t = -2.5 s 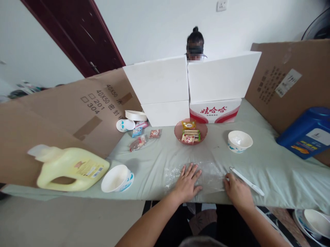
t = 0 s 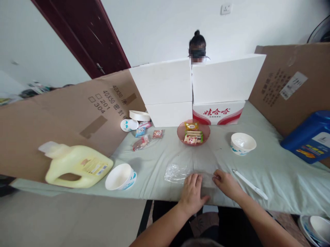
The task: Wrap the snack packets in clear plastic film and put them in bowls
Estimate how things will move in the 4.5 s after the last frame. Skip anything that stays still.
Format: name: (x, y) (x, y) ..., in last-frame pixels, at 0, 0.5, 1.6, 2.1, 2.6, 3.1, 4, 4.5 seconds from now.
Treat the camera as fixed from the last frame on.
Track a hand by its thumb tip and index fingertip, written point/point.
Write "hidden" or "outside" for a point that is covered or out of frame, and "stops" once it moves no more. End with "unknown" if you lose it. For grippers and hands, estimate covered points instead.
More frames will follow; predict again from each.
clear plastic film: (190, 175) (203, 176) (200, 174) (200, 173) (199, 169) (199, 169) (197, 174) (204, 171)
right hand: (213, 178)/(213, 180) (210, 191)/(209, 172) (205, 200)/(203, 179) (207, 201)/(201, 183) (205, 169)/(204, 167) (203, 165)/(203, 166) (200, 164)/(197, 169) (208, 162)/(207, 166)

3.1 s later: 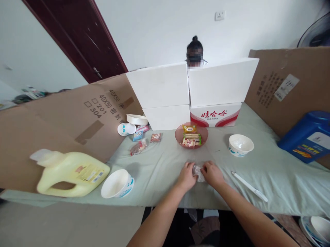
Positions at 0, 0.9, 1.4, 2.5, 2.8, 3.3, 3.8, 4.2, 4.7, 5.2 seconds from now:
clear plastic film: (156, 138) (156, 138) (156, 138) (156, 138) (156, 138) (161, 138) (189, 175) (194, 178) (196, 182) (198, 180)
red snack packet with white label: (156, 138) (156, 138) (156, 138) (156, 138) (156, 138) (161, 138) (189, 174) (194, 178) (196, 182) (198, 180)
white utility knife: (250, 187) (250, 187) (250, 187) (250, 187) (250, 187) (250, 187) (250, 187) (243, 179) (204, 179) (239, 183)
left hand: (196, 175)/(195, 163) (191, 173)/(189, 172) (193, 172)/(193, 175) (192, 179)/(195, 179) (167, 150)/(165, 145) (167, 143)/(165, 137) (185, 169)/(188, 173) (184, 174)/(184, 169) (188, 176)/(188, 179) (189, 180)/(192, 178)
right hand: (203, 169)/(203, 169) (200, 168)/(196, 172) (207, 165)/(207, 169) unknown

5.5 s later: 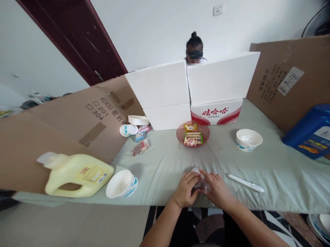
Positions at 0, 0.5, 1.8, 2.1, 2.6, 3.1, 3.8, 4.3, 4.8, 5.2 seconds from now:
clear plastic film: (199, 180) (195, 175) (201, 174) (200, 174) (200, 169) (198, 173) (201, 175) (201, 176) (193, 176) (195, 178)
red snack packet with white label: (200, 181) (199, 177) (198, 175) (197, 175) (197, 172) (201, 184) (198, 179) (198, 180) (193, 132) (194, 130)
left hand: (201, 190)/(204, 178) (174, 173)/(172, 171) (186, 173)/(188, 175) (181, 167)/(182, 168) (197, 179)/(191, 166) (198, 191)/(201, 184) (199, 177)/(197, 172) (201, 185)/(197, 177) (188, 130)/(187, 131) (210, 210)/(213, 190)
right hand: (204, 189)/(199, 173) (225, 183)/(219, 184) (208, 185)/(202, 182) (204, 181)/(199, 181) (201, 178)/(198, 176) (213, 179)/(211, 177) (216, 202)/(210, 174) (216, 201)/(211, 174) (216, 201)/(211, 174) (216, 196)/(214, 177)

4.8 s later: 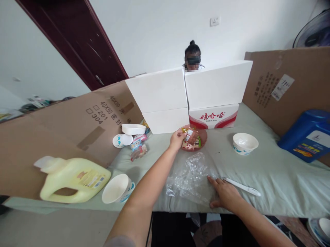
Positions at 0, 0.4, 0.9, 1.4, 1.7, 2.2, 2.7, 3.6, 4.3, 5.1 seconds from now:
clear plastic film: (191, 181) (192, 183) (198, 187) (198, 187) (195, 190) (192, 192) stops
left hand: (186, 134)/(184, 135) (208, 215)/(210, 195) (179, 203)/(178, 202) (183, 196)/(176, 190) (180, 184)/(174, 176) (171, 182)/(171, 177) (169, 187)/(172, 175) (165, 186)/(167, 178) (200, 203)/(198, 181) (173, 214)/(176, 209)
right hand: (214, 206)/(208, 178) (214, 202)/(212, 181) (223, 203)/(216, 201) (217, 187)/(217, 191) (216, 182)/(214, 179) (216, 183)/(216, 177) (218, 186)/(216, 185) (216, 187)/(210, 178) (201, 189)/(198, 180) (212, 220)/(204, 202)

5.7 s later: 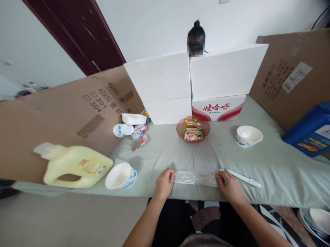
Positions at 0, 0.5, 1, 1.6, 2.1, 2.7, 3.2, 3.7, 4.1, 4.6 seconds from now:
clear plastic film: (195, 178) (195, 176) (196, 176) (196, 177) (193, 177) (202, 181) (198, 174) (197, 174) (198, 172) (200, 173)
left hand: (174, 173)/(174, 175) (172, 170)/(171, 169) (209, 192)/(206, 171) (185, 180)/(180, 165) (210, 201)/(211, 188) (204, 193)/(206, 195) (196, 172)/(193, 162) (193, 171)/(196, 164) (196, 176)/(198, 173) (202, 194)/(201, 184)
right hand: (218, 174)/(217, 178) (217, 173)/(218, 176) (221, 171)/(222, 169) (208, 188)/(211, 170) (216, 203)/(215, 181) (218, 196)/(203, 186) (211, 189)/(202, 174) (207, 185)/(201, 180) (206, 188)/(202, 183) (207, 185)/(204, 183)

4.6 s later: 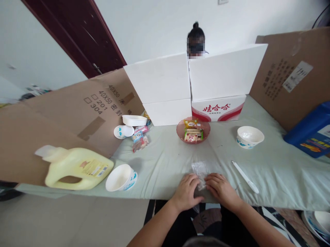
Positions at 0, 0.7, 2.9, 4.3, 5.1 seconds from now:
film-wrapped red snack packet: (141, 145) (141, 145) (141, 145) (190, 161) (204, 173)
left hand: (203, 196)/(201, 185) (195, 173)/(195, 166) (176, 154)/(174, 149) (190, 165)/(188, 161) (205, 188)/(210, 178)
right hand: (208, 187)/(204, 185) (206, 175)/(202, 166) unknown

